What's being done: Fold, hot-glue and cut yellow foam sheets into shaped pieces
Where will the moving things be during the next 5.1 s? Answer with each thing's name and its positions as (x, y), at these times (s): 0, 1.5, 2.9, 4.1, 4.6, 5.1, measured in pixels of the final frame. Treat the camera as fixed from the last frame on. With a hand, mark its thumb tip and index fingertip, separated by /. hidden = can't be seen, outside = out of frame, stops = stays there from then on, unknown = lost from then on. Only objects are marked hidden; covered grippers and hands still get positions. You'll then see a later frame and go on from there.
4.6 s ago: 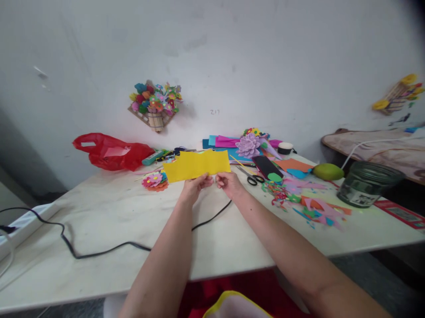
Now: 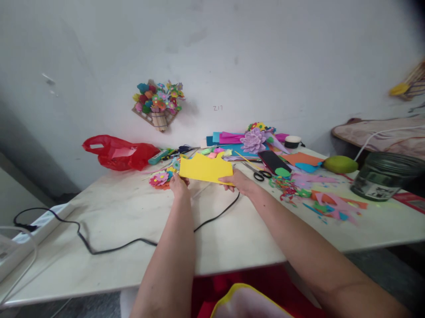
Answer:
yellow foam sheet: (207, 169) (211, 154) (212, 152) (212, 152) (213, 153) (216, 150)
left hand: (175, 170)/(181, 174) (210, 172)/(208, 175) (213, 173)/(211, 178) (216, 177)/(215, 177) (215, 172)/(217, 182) (219, 178)/(218, 180)
right hand: (219, 180)/(220, 180) (218, 174)/(217, 177) (218, 175)/(217, 177) (218, 175)/(219, 178) (219, 174)/(218, 177) (220, 171)/(219, 174)

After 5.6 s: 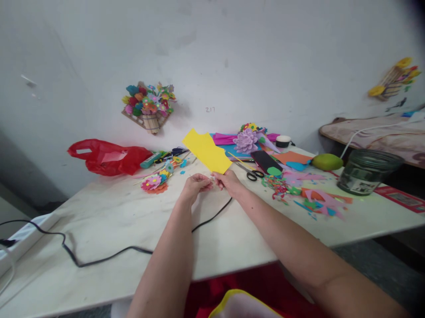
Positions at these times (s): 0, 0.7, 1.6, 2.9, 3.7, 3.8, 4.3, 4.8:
yellow foam sheet: (207, 152) (207, 150) (206, 151) (189, 157) (197, 163) (198, 163) (196, 165) (185, 164)
left hand: (212, 180)/(208, 180) (211, 175)/(212, 180) (211, 178)/(208, 180) (207, 173)/(202, 183) (209, 176)/(207, 183) (209, 177)/(207, 183) (208, 176)/(206, 181) (200, 171)/(198, 177)

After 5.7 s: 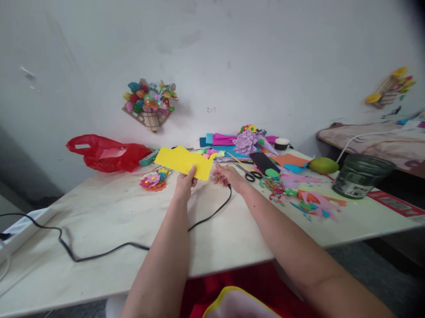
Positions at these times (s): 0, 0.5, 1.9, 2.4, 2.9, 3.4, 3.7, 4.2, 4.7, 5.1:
yellow foam sheet: (185, 163) (195, 156) (197, 161) (189, 159) (183, 158) (177, 157) (176, 158) (176, 159) (181, 156) (182, 155)
black-handled scissors: (247, 173) (247, 173) (244, 172) (236, 172) (230, 170) (222, 179) (221, 180) (220, 181) (216, 181) (215, 181)
left hand: (196, 167)/(195, 176) (201, 169)/(200, 175) (194, 169)/(193, 170) (189, 169)/(188, 169) (185, 168)/(183, 169) (182, 168)/(180, 169) (181, 168)/(180, 168) (181, 169)/(179, 170) (186, 167)/(184, 168) (187, 167)/(184, 167)
right hand: (216, 164)/(215, 176) (214, 170)/(218, 177) (250, 175)/(250, 172) (231, 173)/(230, 170) (226, 169)/(226, 173) (223, 180)/(221, 184) (222, 183)/(220, 186) (221, 186)/(222, 189) (216, 184)/(216, 189) (216, 184)/(214, 188)

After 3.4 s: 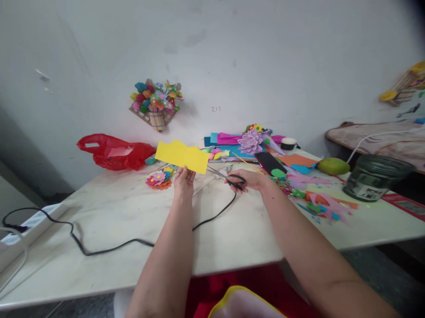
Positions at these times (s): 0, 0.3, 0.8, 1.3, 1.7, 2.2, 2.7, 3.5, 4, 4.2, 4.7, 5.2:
black-handled scissors: (227, 178) (226, 179) (226, 181) (221, 181) stops
right hand: (228, 179)/(226, 184) (227, 183)/(225, 186) (226, 185)/(227, 189) (221, 184)/(221, 188) stops

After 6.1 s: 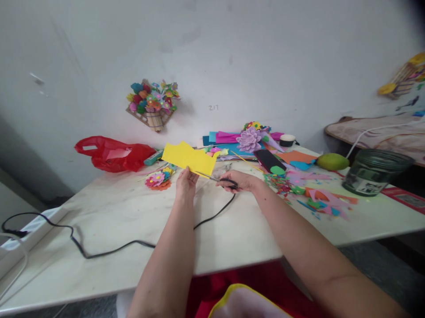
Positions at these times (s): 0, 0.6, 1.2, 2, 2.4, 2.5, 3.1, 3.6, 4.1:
yellow foam sheet: (189, 158) (191, 159) (192, 159) (193, 159) (194, 160) (194, 160) (195, 159) (195, 161) (198, 160)

